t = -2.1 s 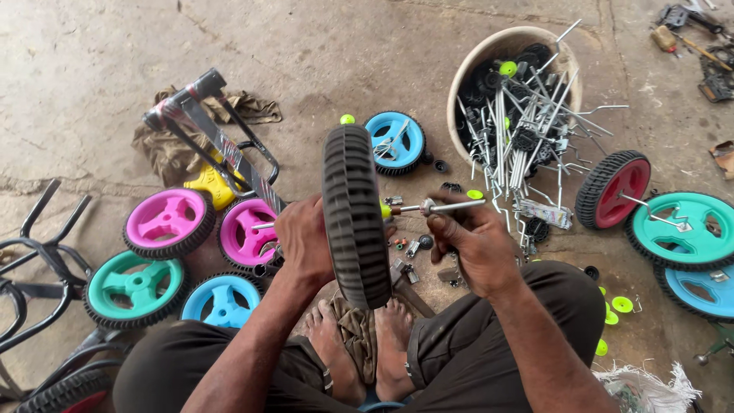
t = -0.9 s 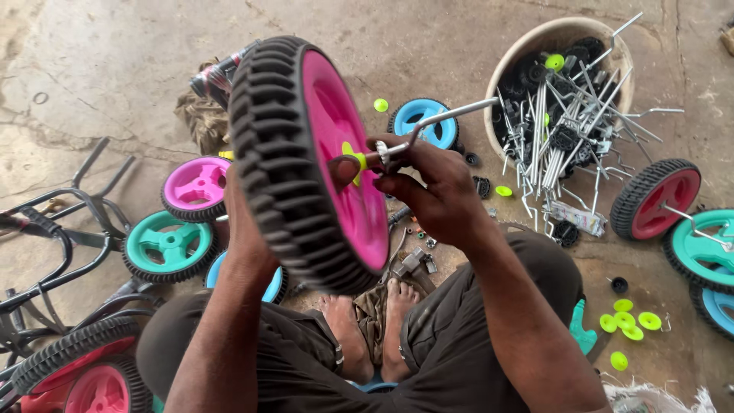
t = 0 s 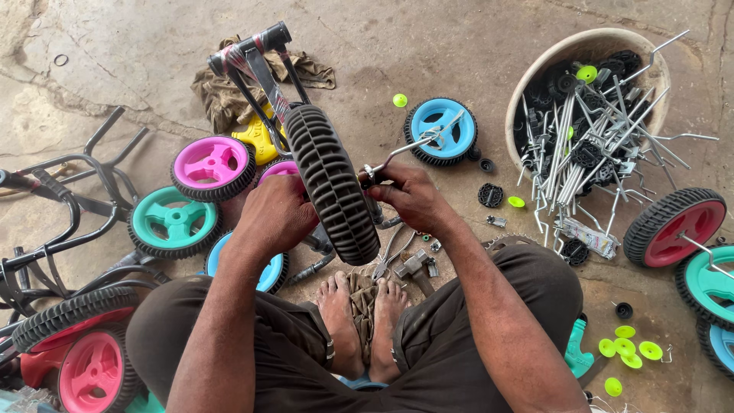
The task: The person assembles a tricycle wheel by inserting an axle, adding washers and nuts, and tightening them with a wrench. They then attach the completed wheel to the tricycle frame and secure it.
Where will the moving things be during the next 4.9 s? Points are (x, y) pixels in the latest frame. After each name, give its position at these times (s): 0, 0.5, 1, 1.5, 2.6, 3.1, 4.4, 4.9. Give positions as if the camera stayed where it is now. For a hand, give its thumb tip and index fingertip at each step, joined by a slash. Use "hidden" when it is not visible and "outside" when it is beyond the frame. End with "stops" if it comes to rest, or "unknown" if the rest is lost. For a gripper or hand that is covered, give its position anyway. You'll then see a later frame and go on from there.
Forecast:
pink wheel with black tyre and crank axle: (333, 186) (342, 190) (348, 191) (341, 196) (341, 198) (338, 198) (336, 186) (364, 191)
small metal clamp bracket: (368, 174) (380, 174) (387, 173) (379, 179) (378, 180) (377, 182) (405, 184) (436, 200)
left hand: (329, 195)/(313, 204) (328, 202)/(319, 201) (329, 197)/(319, 202) (329, 203)/(316, 206) (323, 205)/(316, 209) (325, 202)/(316, 213) (369, 204)/(330, 185) (364, 199)/(326, 191)
right hand: (372, 191)/(362, 177) (380, 190)/(369, 177) (384, 192)/(375, 178) (381, 194)/(371, 178) (381, 196)/(375, 185) (379, 198)/(373, 185) (399, 205)/(396, 176) (442, 219)/(431, 184)

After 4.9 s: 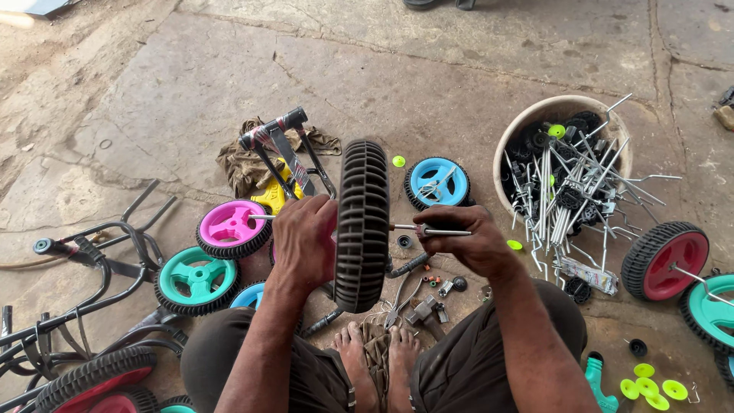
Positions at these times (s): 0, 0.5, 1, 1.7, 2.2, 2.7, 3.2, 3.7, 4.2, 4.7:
pink wheel with black tyre and crank axle: (361, 226) (381, 213) (359, 196) (289, 185) (315, 190) (310, 190) (315, 186) (324, 189) (328, 195) (329, 200)
small metal clamp bracket: (422, 231) (430, 227) (473, 240) hidden hidden hidden hidden hidden (446, 230) (445, 231)
left hand: (361, 231)/(330, 227) (381, 218)/(345, 220) (368, 208)/(337, 192) (334, 197)/(312, 193) (340, 195)/(313, 196) (334, 197)/(305, 201) (343, 195)/(310, 201) (349, 196)/(326, 196) (356, 201)/(332, 191) (355, 206)/(331, 196)
right hand: (429, 246)/(417, 218) (422, 235)/(418, 218) (477, 229)/(472, 220) (425, 276)/(425, 265) (431, 282)/(431, 277) (431, 279)/(428, 273) (439, 276)/(438, 269) (430, 284)/(432, 281) (446, 196)/(442, 192) (450, 191)/(441, 184)

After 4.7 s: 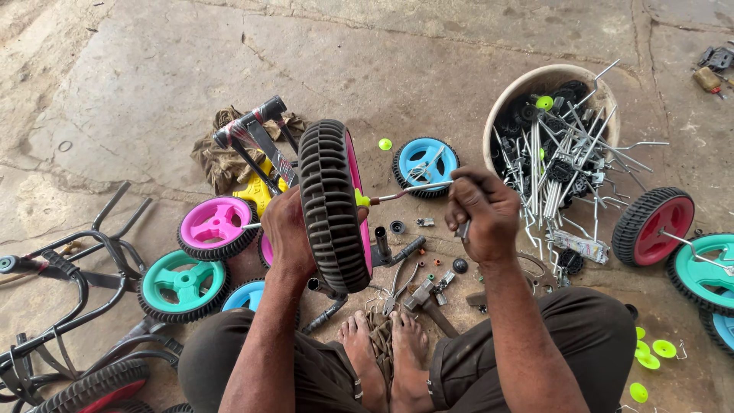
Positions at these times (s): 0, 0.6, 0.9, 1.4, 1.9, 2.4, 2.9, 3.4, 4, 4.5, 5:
pink wheel with black tyre and crank axle: (335, 206) (337, 210) (342, 213) (341, 207) (341, 208) (335, 216) (334, 212) (359, 211) (329, 200) (438, 250) (396, 290)
small metal clamp bracket: (463, 229) (472, 223) (476, 219) (460, 185) (460, 187) (457, 196) (415, 205) (413, 208) (378, 158) (419, 196) hidden
red spacer sleeve: hidden (387, 204) (393, 208) (387, 200) (384, 203) (383, 212) (387, 208) (398, 211) (370, 167) (421, 207) hidden
left hand: (365, 211)/(337, 201) (370, 220)/(334, 209) (374, 222)/(343, 210) (370, 210)/(346, 197) (368, 214)/(343, 201) (362, 216)/(331, 217) (367, 225)/(334, 208) (355, 214)/(324, 216) (361, 206)/(339, 203) (310, 239)/(312, 218) (380, 221)/(392, 236)
right hand: (467, 186)/(456, 178) (399, 212)/(391, 202) (473, 178)/(473, 164) (456, 200)/(460, 162) (459, 204)/(457, 164) (445, 211)/(458, 172) (413, 224)/(412, 190) (415, 214)/(405, 191) (410, 289)/(414, 213) (497, 288)/(497, 216) (450, 289)/(405, 235)

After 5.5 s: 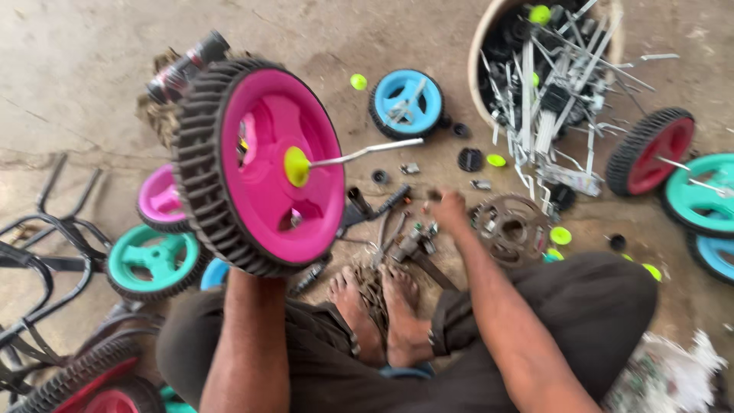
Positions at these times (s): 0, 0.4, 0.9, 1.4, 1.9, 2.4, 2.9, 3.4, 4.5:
pink wheel with black tyre and crank axle: (262, 169) (261, 175) (285, 181) (291, 180) (295, 184) (289, 184) (289, 183) (285, 185) (275, 170)
red spacer sleeve: hidden hidden hidden (428, 158) (426, 164) (380, 169) (335, 174) (332, 178) (323, 163)
left hand: (233, 169)/(278, 156) (226, 174)/(267, 158) (229, 169)/(265, 148) (225, 155)/(257, 150) (229, 155)/(271, 164) (246, 165)/(287, 155) (218, 163)/(256, 147) (215, 165)/(251, 154) (249, 172)/(282, 155)
right hand: (426, 208)/(431, 194) (422, 209)/(427, 198) (419, 191)/(422, 186) (435, 161)/(435, 157) (423, 174)/(426, 159) (344, 177)/(350, 169) (427, 165)/(421, 156) (410, 160)/(404, 154) (422, 209)/(431, 196)

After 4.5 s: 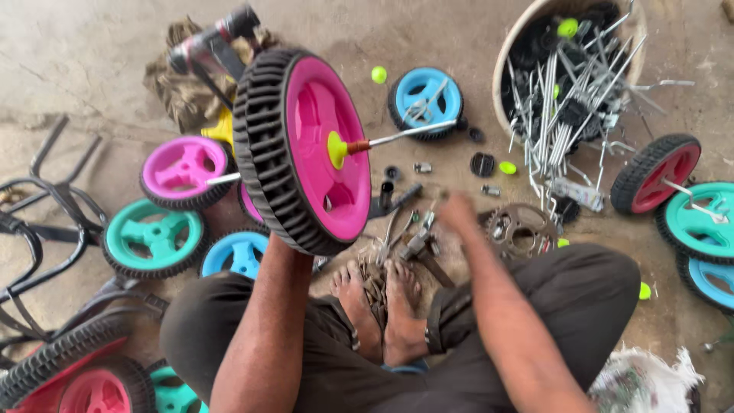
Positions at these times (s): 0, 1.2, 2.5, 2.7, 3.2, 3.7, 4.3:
pink wheel with black tyre and crank axle: (303, 151) (314, 156) (332, 159) (346, 171) (372, 198) (366, 203) (390, 180)
small metal clamp bracket: hidden hidden hidden hidden (338, 223) (321, 235) (337, 189)
small metal clamp bracket: hidden (442, 135) (395, 138) (396, 148) (410, 171) (400, 177) (436, 176)
red spacer sleeve: (352, 148) (357, 150) (375, 144) (376, 157) hidden hidden (422, 179)
red spacer sleeve: (364, 145) (367, 147) (385, 140) (386, 153) (403, 174) (393, 179) (429, 177)
left hand: (277, 151)/(311, 137) (247, 131)/(281, 125) (267, 147)/(308, 146) (282, 166)/(308, 175) (326, 206)/(331, 222) (338, 228)/(330, 230) (355, 190)/(353, 183)
right hand: (434, 205)/(443, 193) (448, 149)/(445, 129) (390, 161)/(381, 141) (393, 172)/(385, 153) (408, 188)/(400, 170) (398, 194)/(388, 183) (419, 191)/(421, 175)

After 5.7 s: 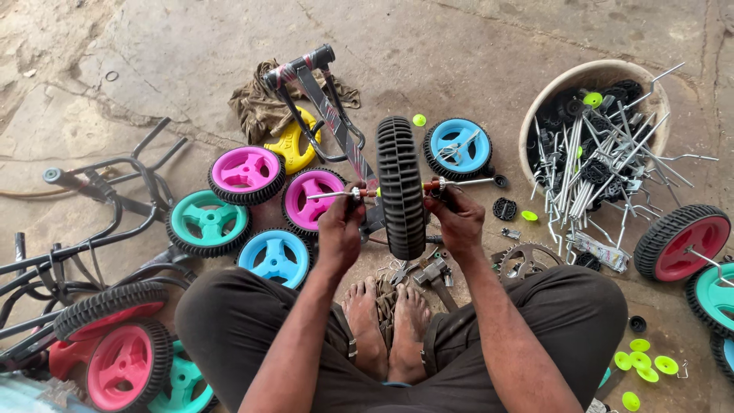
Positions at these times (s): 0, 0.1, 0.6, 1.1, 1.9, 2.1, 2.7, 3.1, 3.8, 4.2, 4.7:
left hand: (360, 206)/(363, 182) (365, 205)/(366, 184) (369, 202)/(368, 187) (379, 203)/(373, 175) (382, 197)/(380, 179) (384, 197)/(381, 176) (379, 197)/(377, 180) (328, 202)/(332, 182) (327, 190)/(328, 188) (337, 199)/(331, 183) (358, 205)/(362, 190)

